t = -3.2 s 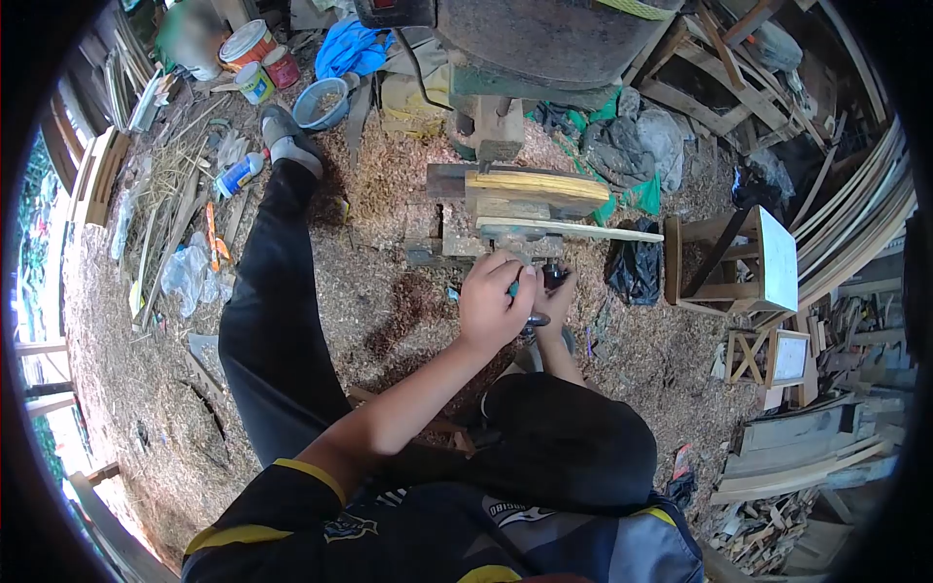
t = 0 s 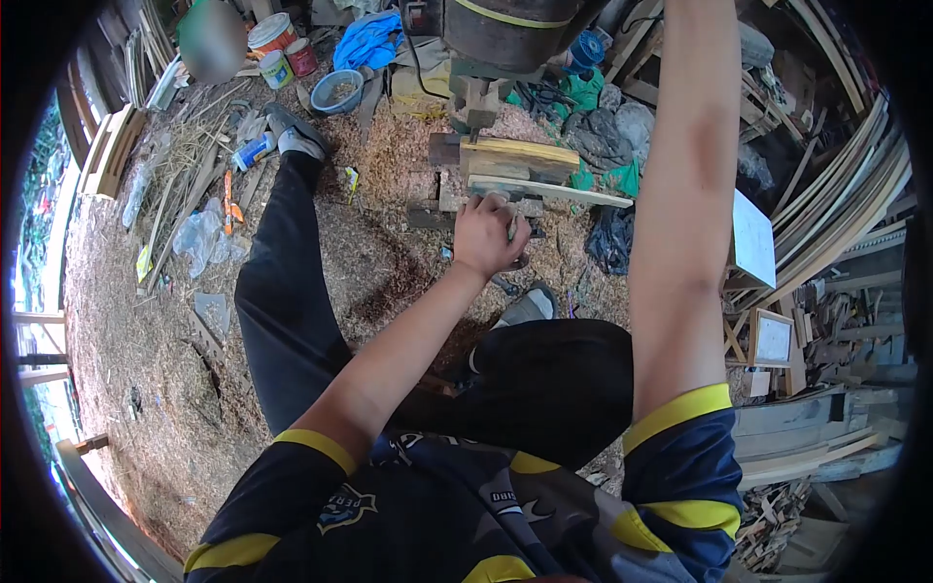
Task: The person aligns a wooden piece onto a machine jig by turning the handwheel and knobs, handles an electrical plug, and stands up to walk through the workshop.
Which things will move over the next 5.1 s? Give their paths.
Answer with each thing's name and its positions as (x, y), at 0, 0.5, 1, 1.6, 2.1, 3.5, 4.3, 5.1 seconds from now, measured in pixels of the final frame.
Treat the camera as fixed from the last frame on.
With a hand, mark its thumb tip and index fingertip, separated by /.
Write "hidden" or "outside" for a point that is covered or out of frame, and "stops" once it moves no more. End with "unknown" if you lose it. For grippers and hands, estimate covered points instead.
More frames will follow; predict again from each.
dark metal handwheel: hidden hidden hidden (505, 258) (498, 262) (496, 241) stops

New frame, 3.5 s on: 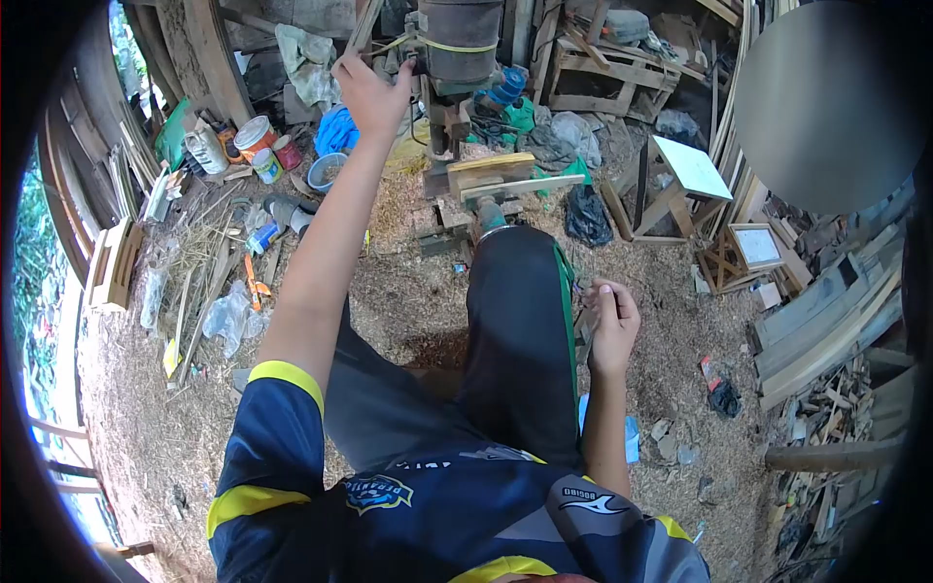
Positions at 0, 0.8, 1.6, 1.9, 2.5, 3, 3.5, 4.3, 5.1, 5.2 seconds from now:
white round extension socket: hidden (627, 525) (627, 525) (627, 525) (627, 525) (630, 523) (652, 505) (669, 448) (687, 412) (686, 411)
white plug with dark cord: hidden hidden hidden hidden (555, 514) (632, 528) (641, 512) (661, 469) (712, 449) (711, 441)
left hand: (412, 62)/(360, 48) (427, 96)/(375, 77) (622, 186)/(629, 190) (650, 239)/(657, 238) (612, 209)/(620, 216) (622, 207)/(627, 224) (730, 395)/(720, 395) (691, 436)/(675, 438) (699, 397)/(691, 418) (699, 393)/(691, 415)
right hand: (605, 286)/(595, 281) (722, 373)/(715, 366) (587, 489)/(603, 493) (579, 497)/(583, 498) (554, 514)/(558, 512) (627, 526)/(629, 531) (643, 503)/(644, 511) (660, 461)/(668, 462) (717, 447)/(727, 436) (714, 445)/(725, 433)

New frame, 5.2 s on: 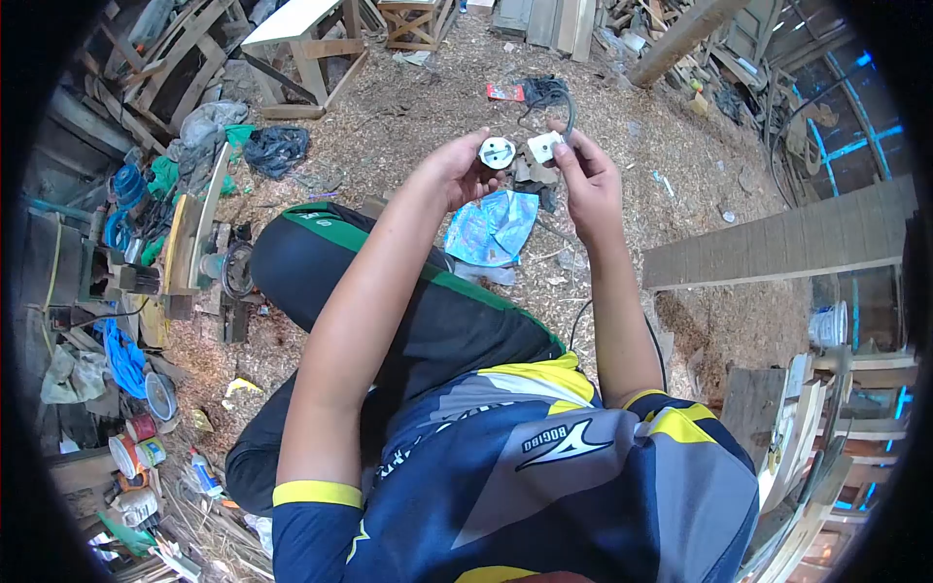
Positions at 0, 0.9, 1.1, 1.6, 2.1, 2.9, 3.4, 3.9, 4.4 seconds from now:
white round extension socket: (497, 153) (492, 153) (491, 155) (490, 159) (496, 148) (432, 134) (337, 151) (333, 158) (343, 155)
white plug with dark cord: (545, 147) (506, 149) (503, 151) (502, 155) (507, 144) (439, 112) (339, 129) (333, 137) (343, 133)
left hand: (486, 129)/(506, 150) (479, 128)/(502, 145) (485, 131)/(500, 146) (486, 135)/(496, 152) (486, 127)/(502, 152) (255, 173)/(249, 164) (82, 341)/(83, 347) (61, 321)/(55, 366) (62, 321)/(54, 379)
right hand: (552, 146)/(548, 126) (509, 156)/(539, 138) (506, 160)/(532, 147) (504, 171)/(523, 153) (496, 163)/(520, 139) (433, 131)/(446, 96) (337, 141)/(343, 106) (331, 148)/(339, 112) (341, 146)/(349, 111)

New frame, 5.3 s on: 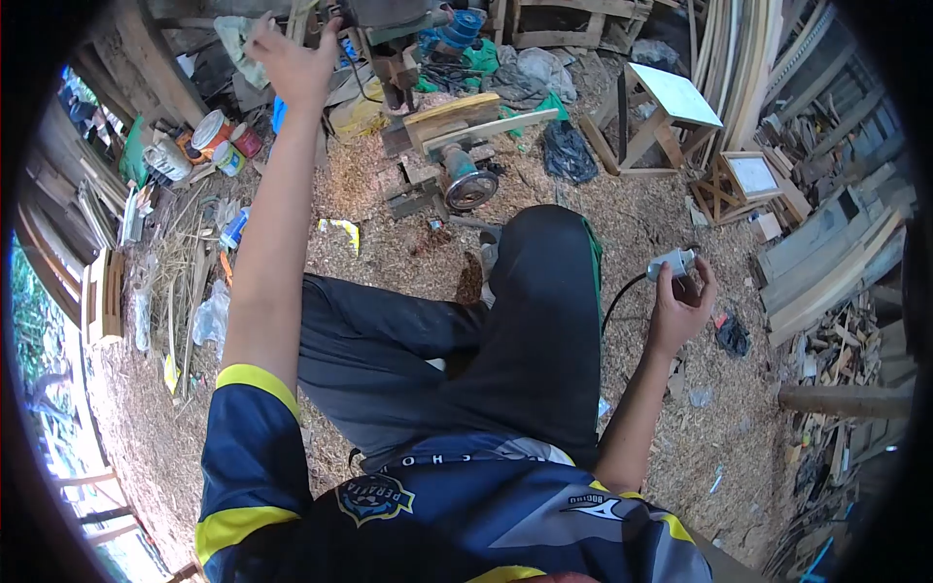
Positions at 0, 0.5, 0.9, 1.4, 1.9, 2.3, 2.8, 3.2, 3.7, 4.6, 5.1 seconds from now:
white round extension socket: (660, 268) (711, 333) (745, 433) (704, 429) (641, 453) (630, 450) (631, 455) (631, 453) (728, 445) hidden hidden
white plug with dark cord: (678, 261) (729, 332) (761, 439) (715, 435) (648, 460) (636, 455) (638, 461) (637, 460) (732, 451) hidden hidden
left hand: (351, 23)/(269, 19) (337, 12)/(265, 43) (338, 12)/(267, 24) (335, 9)/(259, 41) outside (691, 58)/(676, 56) (708, 163)/(703, 179) (689, 185)/(676, 203) (825, 285)/(806, 303) (855, 133)/(836, 127) unknown
right hand: (668, 268)/(695, 259) (724, 343)/(751, 340) (754, 455)/(776, 463) (718, 445)/(732, 451) (656, 456)/(666, 465) (643, 449)/(649, 456) (642, 450)/(646, 455) (642, 451)/(644, 458) (686, 479)/(681, 479) unknown

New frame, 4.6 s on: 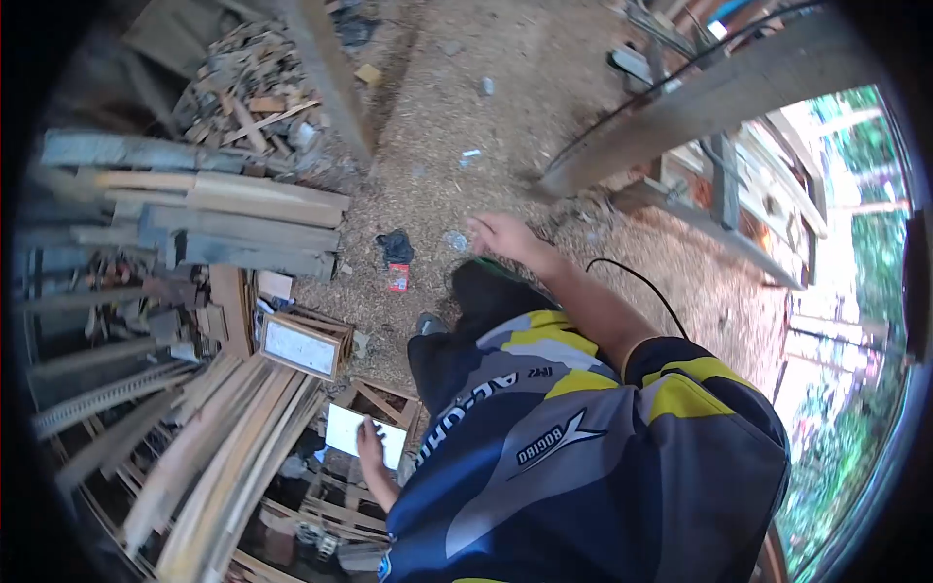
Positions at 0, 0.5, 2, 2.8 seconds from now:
left hand: (367, 415)/(371, 418) (333, 134)/(329, 139) outside outside
right hand: (471, 232)/(469, 227) (485, 103)/(484, 103) outside outside

